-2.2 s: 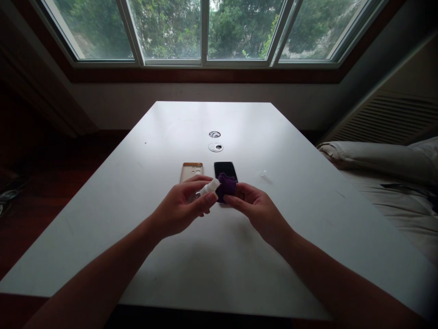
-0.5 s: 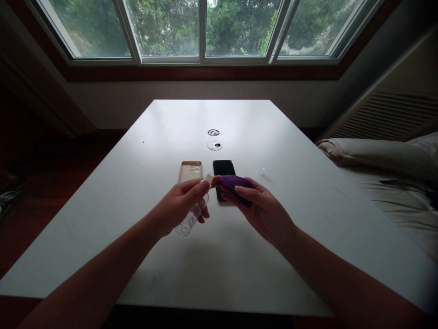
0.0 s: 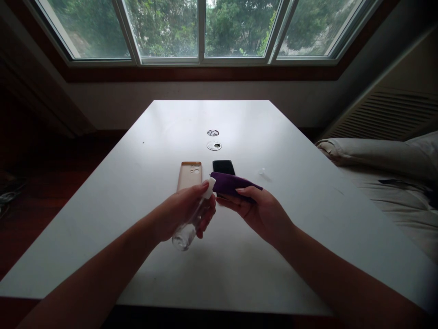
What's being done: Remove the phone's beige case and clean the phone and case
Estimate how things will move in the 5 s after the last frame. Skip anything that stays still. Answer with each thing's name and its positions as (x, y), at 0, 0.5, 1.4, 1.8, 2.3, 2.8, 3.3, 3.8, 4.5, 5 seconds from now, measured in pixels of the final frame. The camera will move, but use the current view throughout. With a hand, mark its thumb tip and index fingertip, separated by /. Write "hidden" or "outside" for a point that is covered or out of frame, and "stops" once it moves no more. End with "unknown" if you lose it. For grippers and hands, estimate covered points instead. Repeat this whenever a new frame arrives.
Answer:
clear spray bottle: (194, 218) (195, 228) (197, 226) (198, 224) (196, 222) (194, 224) (192, 216) (204, 210) (214, 219) (210, 230)
purple cleaning cloth: (233, 186) (227, 190) (228, 193) (229, 192) (229, 192) (227, 194) (229, 188) (241, 180) (253, 173) (232, 191)
left hand: (210, 180)/(215, 208) (216, 183)/(219, 217) (214, 186)/(211, 218) (214, 182)/(212, 215) (213, 181)/(210, 215) (213, 186)/(209, 218) (203, 173)/(208, 206) (213, 185)/(218, 192) (236, 193)/(232, 199) (233, 188)/(230, 220)
right hand: (238, 188)/(229, 180) (236, 191)/(224, 185) (234, 194)/(223, 189) (235, 193)/(222, 187) (235, 195)/(222, 185) (234, 197)/(223, 186) (238, 190)/(223, 180) (242, 181)/(236, 172) (255, 169)/(251, 167) (240, 185)/(225, 181)

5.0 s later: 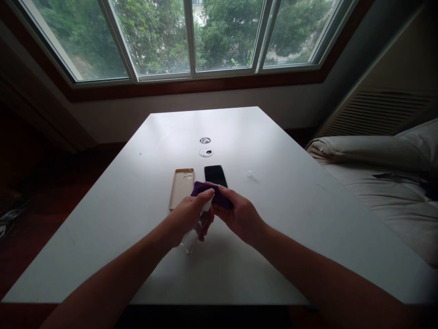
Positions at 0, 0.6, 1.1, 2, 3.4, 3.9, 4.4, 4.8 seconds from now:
clear spray bottle: (195, 228) (183, 228) (169, 204) (229, 153) (229, 159) stops
purple cleaning cloth: (214, 193) (216, 190) (220, 186) (264, 163) (209, 196) (205, 206) (208, 204) (219, 186)
left hand: (213, 190)/(213, 218) (203, 192)/(201, 221) (167, 167)/(181, 192) (237, 147)/(234, 141) (205, 191)/(206, 183) (204, 200)/(208, 192) (206, 199)/(207, 193) (198, 191)/(200, 187)
right hand: (220, 187)/(208, 184) (228, 181)/(213, 177) (229, 181)/(220, 175) (262, 159)/(263, 158) (213, 190)/(214, 189) (210, 211)/(197, 198) (211, 204)/(206, 196) (223, 178)/(222, 179)

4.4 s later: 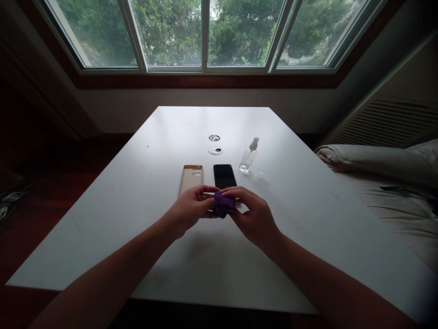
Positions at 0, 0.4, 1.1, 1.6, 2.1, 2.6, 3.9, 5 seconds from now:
purple cleaning cloth: (223, 204) (234, 186) (215, 189) (199, 180) (194, 182) (195, 182) (217, 189) (235, 176)
small clear bottle cap: (261, 175) (261, 175) (262, 171) (263, 168) (252, 136) (252, 144) (275, 143) (275, 143)
left hand: (221, 198)/(221, 192) (213, 190)/(214, 185) (209, 191)/(216, 182) (198, 181)/(201, 173) (195, 181)/(197, 170) (197, 182)/(198, 170) (207, 195)/(221, 184) (189, 181)/(183, 173)
right hand: (226, 204)/(222, 196) (240, 178)/(236, 179) (256, 166)/(246, 172) (261, 165)/(267, 159) (250, 134)/(253, 130) (253, 143)/(255, 138) (221, 169)/(210, 187) (242, 176)/(239, 170)

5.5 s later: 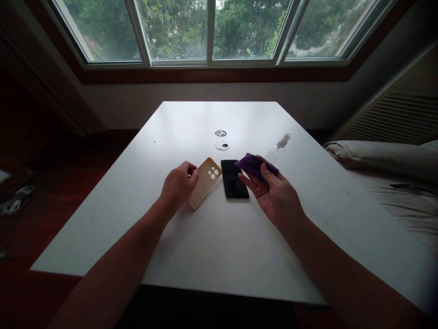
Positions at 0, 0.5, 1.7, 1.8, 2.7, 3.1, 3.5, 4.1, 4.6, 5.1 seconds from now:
purple cleaning cloth: (255, 166) (243, 173) (263, 177) (262, 178) (265, 179) (266, 176) (264, 177) (242, 186) (227, 174) (228, 172)
beige phone case: (203, 183) (237, 190) (229, 177) (230, 178) (235, 192) (231, 183) (225, 200) (237, 202) (231, 197) (225, 200)
left hand: (198, 171)/(197, 170) (236, 188)/(240, 177) (222, 200)/(241, 178) (225, 202)/(242, 177) (216, 207)/(248, 209) (218, 199)/(244, 191) (232, 195)/(226, 177) (245, 207)/(248, 183) (236, 203)/(241, 177) (232, 187)/(233, 167)
right hand: (262, 164)/(259, 157) (238, 194)/(238, 170) (265, 174)/(259, 165) (258, 182)/(257, 167) (261, 173)/(258, 169) (258, 174)/(251, 170) (254, 176)/(248, 175) (241, 196)/(231, 174) (231, 209)/(226, 181) (232, 209)/(226, 178)

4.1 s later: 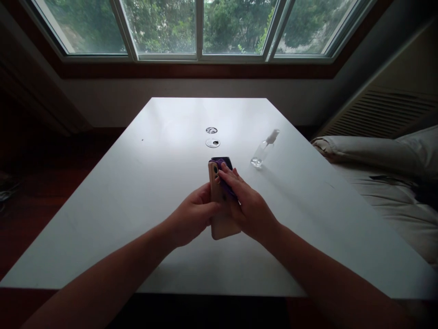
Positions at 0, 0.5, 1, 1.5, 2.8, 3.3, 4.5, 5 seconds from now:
purple cleaning cloth: (228, 184) (212, 173) (212, 170) (195, 187) (192, 190) (213, 174) (241, 167) (189, 198)
beige phone case: (222, 201) (216, 197) (209, 200) (197, 186) (194, 183) (208, 197) (203, 198) (201, 195)
left hand: (230, 205)/(234, 181) (221, 202)/(226, 175) (216, 186)/(218, 164) (184, 162)/(207, 162) (176, 160)/(203, 160) (197, 170)/(218, 170) (195, 173)/(208, 181) (192, 174)/(209, 183)
right hand: (228, 195)/(216, 172) (217, 208)/(209, 180) (218, 208)/(210, 176) (204, 229)/(189, 196) (198, 234)/(186, 198) (217, 195)/(212, 168) (245, 169)/(248, 164) (201, 235)/(178, 223)

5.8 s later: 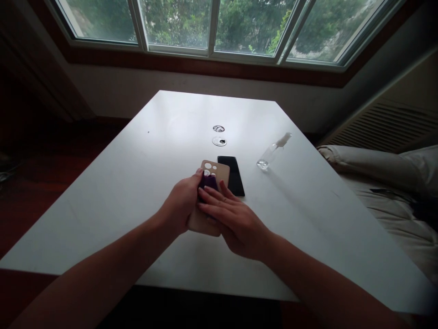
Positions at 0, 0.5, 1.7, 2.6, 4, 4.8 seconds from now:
purple cleaning cloth: (208, 186) (225, 174) (233, 173) (228, 178) (230, 207) (238, 206)
beige phone case: (209, 197) (212, 200) (216, 202) (219, 196) (215, 184) (226, 194)
left hand: (205, 170)/(214, 180) (210, 172)/(216, 178) (216, 171)/(221, 182) (214, 168)/(225, 176) (220, 172)/(214, 177) (232, 180)/(228, 186)
right hand: (215, 220)/(196, 204) (231, 193)/(217, 180) (237, 186)/(226, 172) (228, 192)/(220, 169) (226, 191)/(224, 184) (238, 184)/(234, 198)

